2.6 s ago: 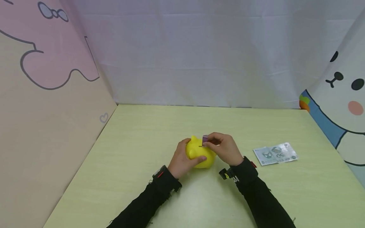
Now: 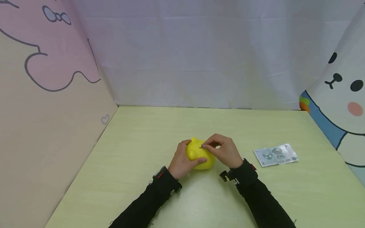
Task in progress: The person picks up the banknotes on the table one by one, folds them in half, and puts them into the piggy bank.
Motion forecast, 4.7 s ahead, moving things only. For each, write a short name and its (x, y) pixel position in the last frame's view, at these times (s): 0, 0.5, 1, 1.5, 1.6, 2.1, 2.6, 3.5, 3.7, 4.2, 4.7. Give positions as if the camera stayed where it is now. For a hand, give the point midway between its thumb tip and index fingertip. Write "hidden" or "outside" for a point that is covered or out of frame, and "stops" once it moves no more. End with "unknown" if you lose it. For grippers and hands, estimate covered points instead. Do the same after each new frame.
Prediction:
right hand: (202, 147) (204, 146) (204, 148) (204, 149) (204, 150) (203, 151) (203, 150) (237, 129) (252, 129) (275, 132) (286, 139)

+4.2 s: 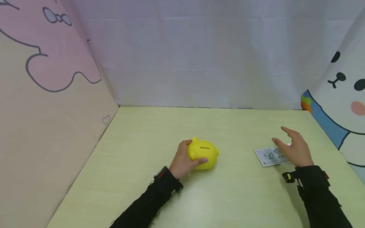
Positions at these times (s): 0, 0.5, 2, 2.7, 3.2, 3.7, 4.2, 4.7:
pale blue-green 50 banknote: (275, 156) (275, 156) (274, 156) (264, 152) (258, 146) (248, 140) (231, 137) (220, 134)
left hand: (198, 149) (198, 150) (198, 149) (198, 149) (198, 148) (197, 139) (203, 135) (200, 136)
right hand: (277, 132) (288, 139) (291, 152) (280, 147) (274, 141) (264, 133) (247, 130) (236, 127)

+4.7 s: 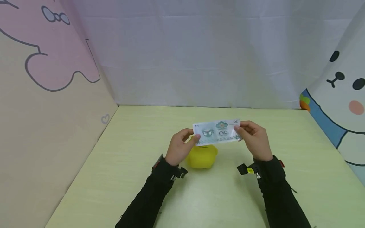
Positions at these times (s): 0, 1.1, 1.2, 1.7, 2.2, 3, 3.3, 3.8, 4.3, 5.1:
pale blue-green 50 banknote: (217, 132) (203, 127) (203, 127) (202, 129) (203, 130) (200, 133) (200, 133) (199, 131) (199, 131) (202, 132)
left hand: (199, 135) (185, 128) (185, 129) (188, 130) (194, 134) (200, 138) (201, 137) (203, 138) (203, 138) (193, 128)
right hand: (235, 127) (221, 125) (220, 126) (217, 128) (212, 130) (205, 133) (203, 134) (204, 133) (204, 132) (209, 131)

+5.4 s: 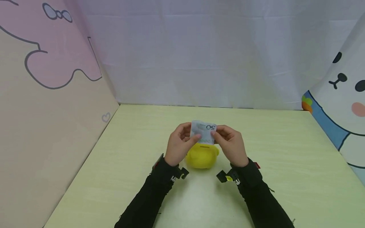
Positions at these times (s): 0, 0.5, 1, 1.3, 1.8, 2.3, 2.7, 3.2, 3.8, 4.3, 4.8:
left hand: (197, 130) (200, 134) (198, 133) (199, 133) (192, 128) (198, 132) (200, 133) (203, 135) stops

